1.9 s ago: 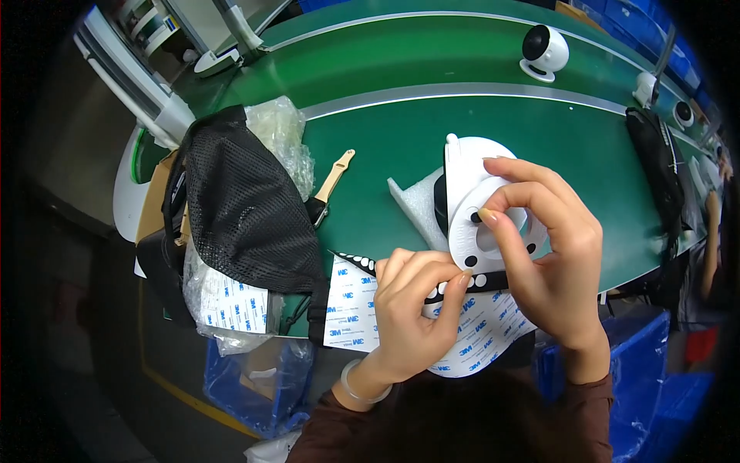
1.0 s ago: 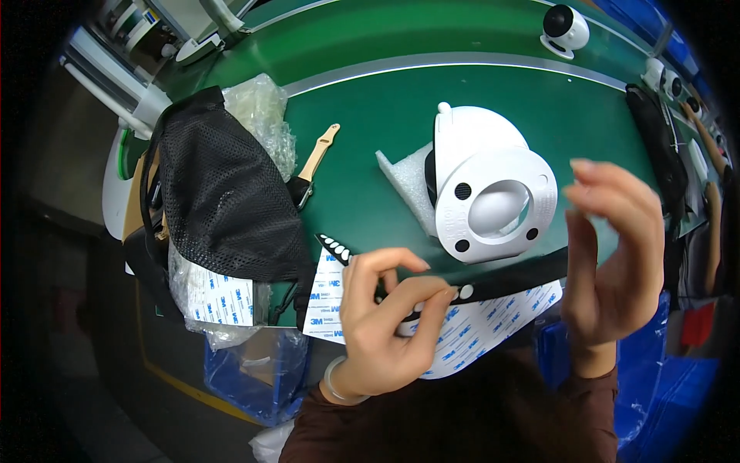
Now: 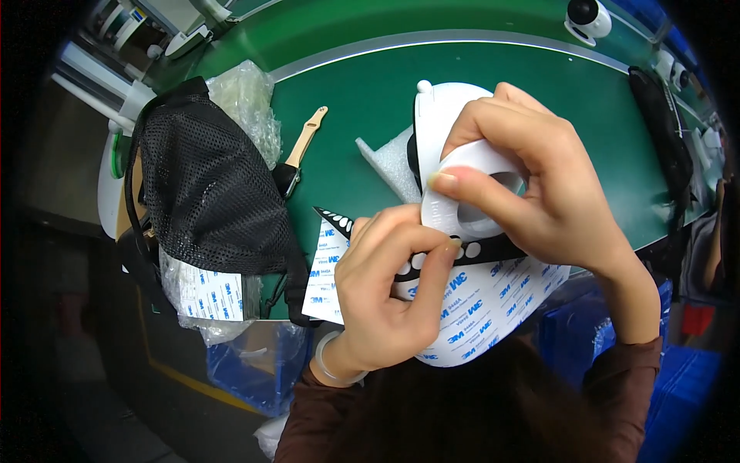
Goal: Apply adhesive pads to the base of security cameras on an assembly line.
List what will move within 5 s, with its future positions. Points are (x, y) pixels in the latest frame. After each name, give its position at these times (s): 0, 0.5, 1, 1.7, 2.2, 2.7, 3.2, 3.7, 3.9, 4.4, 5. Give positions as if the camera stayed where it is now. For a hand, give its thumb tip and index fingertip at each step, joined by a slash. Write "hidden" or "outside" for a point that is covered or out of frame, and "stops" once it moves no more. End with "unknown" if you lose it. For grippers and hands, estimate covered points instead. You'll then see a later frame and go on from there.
white camera with ring base: (460, 156) (453, 160) (450, 163) (473, 169) (473, 169) (473, 169) (473, 169) (473, 169) (473, 169) (411, 35) (399, 10)
3M adhesive pad sheet: (483, 295) (485, 296) (479, 296) (498, 337) (494, 332) (486, 313) (485, 291) (487, 291) (487, 289) (473, 309) (476, 295)
round black adhesive pad: hidden hidden hidden hidden (503, 301) (522, 242) (536, 169) (532, 164) (533, 161) hidden hidden
left hand: (446, 249)/(444, 246) (444, 252)/(441, 249) (432, 257)/(432, 253) (479, 316)/(492, 307) (471, 309)/(485, 304) (435, 291)/(444, 284) (436, 264)/(437, 254) (439, 260)/(440, 250) (437, 256)/(439, 248) (411, 292)/(415, 282) (415, 282)/(421, 275)
right hand: (446, 183)/(462, 163) (448, 184)/(446, 162) (457, 178)/(450, 149) (519, 292)/(527, 277) (521, 307)/(530, 297) (557, 284)/(567, 279) (545, 160)/(546, 157) (544, 153)/(549, 123) (555, 133)/(524, 84) (449, 24)/outside (426, 31)/(416, 28)

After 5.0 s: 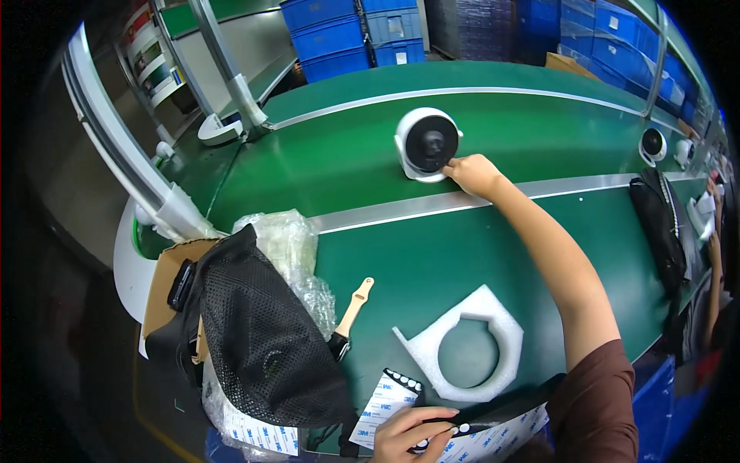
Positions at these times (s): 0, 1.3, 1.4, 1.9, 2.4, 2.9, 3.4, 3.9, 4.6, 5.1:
white camera with ring base: (428, 145) (605, 151) stops
3M adhesive pad sheet: (491, 439) (510, 427) (509, 418) (496, 404) (495, 408) (505, 405) (499, 406) (500, 405) (507, 411) (503, 412)
left hand: (446, 432)/(451, 428) (486, 406)/(485, 403) (480, 400)/(478, 399) (437, 395)/(435, 390) (430, 404)/(426, 395) (447, 408)/(448, 397) (444, 401)/(441, 393) (447, 404)/(447, 397) (460, 409)/(457, 400) (465, 407)/(463, 398)
right hand: (454, 177)/(445, 172) (532, 397)/(529, 385) (547, 384)/(543, 369) (534, 354)/(527, 346) (528, 343)/(520, 340) (525, 343)/(521, 339) (523, 339)/(520, 337) (523, 341)/(521, 340) (537, 341)/(534, 341) (540, 340)/(535, 341)

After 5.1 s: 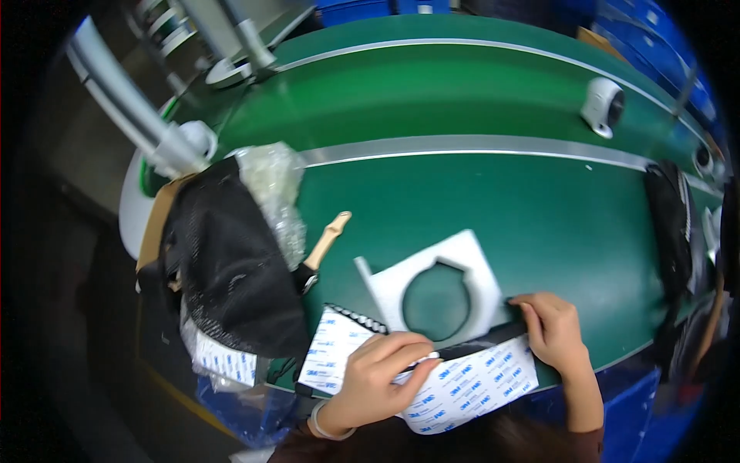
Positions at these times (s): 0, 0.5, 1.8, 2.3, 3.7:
white foam cradle: (435, 292) (435, 292) (435, 292) (435, 292) (459, 265)
left hand: (428, 362)/(427, 351) (445, 362)/(440, 352) (451, 363)/(444, 353) (453, 357)/(450, 348) (425, 369)/(426, 360)
right hand: (522, 307)/(517, 306) (530, 306)/(525, 305) (522, 326)/(518, 299) (551, 306)/(549, 300) (477, 280)/(475, 260)

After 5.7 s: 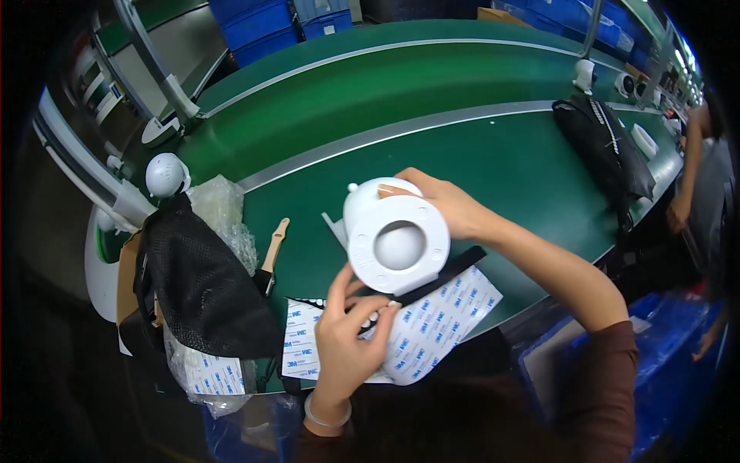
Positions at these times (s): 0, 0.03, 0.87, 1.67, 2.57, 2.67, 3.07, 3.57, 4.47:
3M adhesive pad sheet: (434, 318) (431, 319) (417, 331) (437, 347) (427, 369) (423, 368) (419, 364) (431, 334) (415, 345)
round black adhesive pad: hidden hidden hidden hidden hidden hidden hidden (418, 280) (390, 287)
left hand: (390, 310)/(384, 304) (388, 309)/(382, 303) (374, 325)/(367, 319) (412, 326)/(411, 322) (392, 329)/(390, 332) (389, 327)/(385, 331) (365, 312)/(364, 315) (400, 312)/(398, 307) (395, 315)/(395, 307)
right hand: (380, 190)/(394, 189) (379, 190)/(393, 190) (400, 191)/(373, 142) (446, 315)/(444, 304) (424, 329)/(428, 323) (418, 326)/(423, 319) (420, 330)/(428, 321) (438, 278)/(436, 272) (406, 283)/(404, 281)

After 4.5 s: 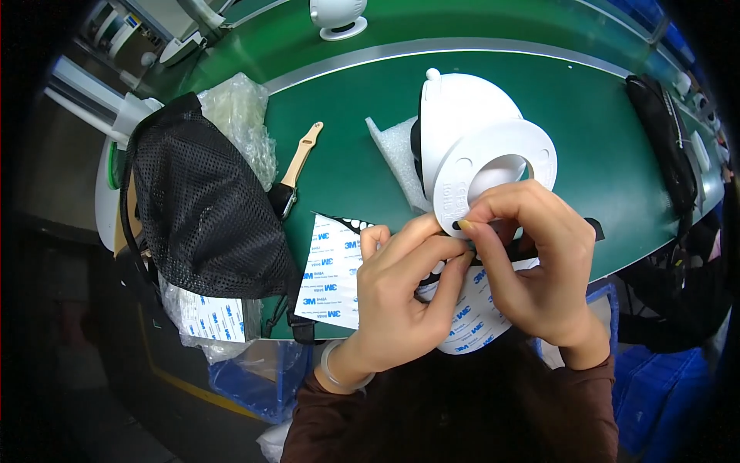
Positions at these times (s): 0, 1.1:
3M adhesive pad sheet: (474, 307) (501, 331)
round black adhesive pad: (458, 225) (438, 222)
left hand: (454, 263)/(458, 252) (469, 292)/(477, 293)
right hand: (481, 222)/(483, 219) (517, 296)/(522, 282)

